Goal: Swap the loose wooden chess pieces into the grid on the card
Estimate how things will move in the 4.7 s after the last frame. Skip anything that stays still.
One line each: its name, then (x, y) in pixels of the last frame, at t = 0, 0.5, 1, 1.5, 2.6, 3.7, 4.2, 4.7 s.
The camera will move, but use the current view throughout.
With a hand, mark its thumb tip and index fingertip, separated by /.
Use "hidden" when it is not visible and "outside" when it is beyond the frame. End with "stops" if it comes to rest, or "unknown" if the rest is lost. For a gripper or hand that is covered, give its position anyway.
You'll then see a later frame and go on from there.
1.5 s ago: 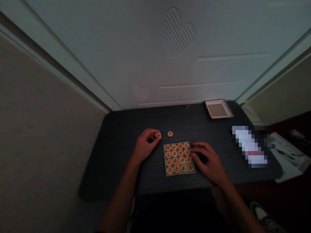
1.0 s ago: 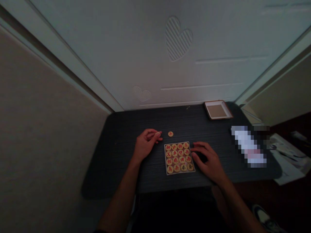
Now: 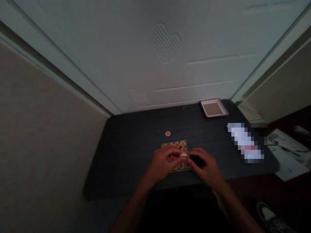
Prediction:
round wooden chess piece with red character: (183, 155) (187, 158) (189, 159) (183, 166) stops
round wooden chess piece with red character: (168, 134) (168, 134) (168, 134) (168, 134) (168, 134) (164, 134) (160, 134) (155, 134)
left hand: (184, 159)/(184, 155) (185, 160)/(188, 157) (160, 150)/(161, 148) (162, 152)/(163, 150) (161, 151)/(163, 150) (167, 135)/(166, 132) (165, 134)/(163, 131) (161, 134)/(159, 130)
right hand: (188, 160)/(187, 155) (188, 162)/(185, 156) (191, 161)/(188, 158) (186, 167)/(184, 166) (192, 161)/(189, 159) (196, 149)/(193, 148) stops

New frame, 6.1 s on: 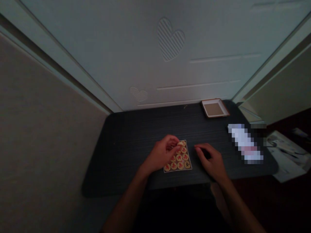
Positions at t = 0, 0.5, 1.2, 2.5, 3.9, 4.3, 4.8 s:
round wooden chess piece with red character: (180, 144) (186, 151) (188, 159) (187, 164) stops
left hand: (180, 147)/(180, 144) (185, 153)/(187, 151) (164, 154)/(165, 149) (164, 154)/(166, 151) (164, 154)/(166, 151) (164, 154)/(166, 150) (168, 158)/(169, 147)
right hand: (198, 150)/(194, 148) (187, 155)/(188, 153) (190, 163)/(189, 162) (188, 161)/(192, 165) (191, 163)/(191, 162) (188, 163)/(187, 154) (186, 158)/(183, 147)

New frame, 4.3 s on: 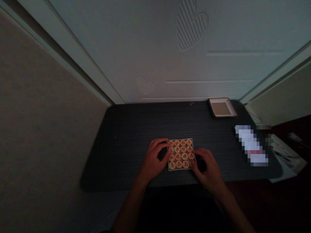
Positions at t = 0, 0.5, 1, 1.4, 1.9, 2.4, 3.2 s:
left hand: (169, 151)/(172, 147) (173, 156)/(175, 144) (176, 158)/(179, 145) (173, 156)/(179, 146) (172, 156)/(178, 145) (170, 156)/(176, 148) (169, 175)/(169, 156)
right hand: (193, 162)/(193, 153) (192, 157)/(190, 146) (188, 159)/(182, 146) (188, 159)/(182, 146) (189, 157)/(185, 144) (191, 157)/(186, 150) (190, 172)/(190, 154)

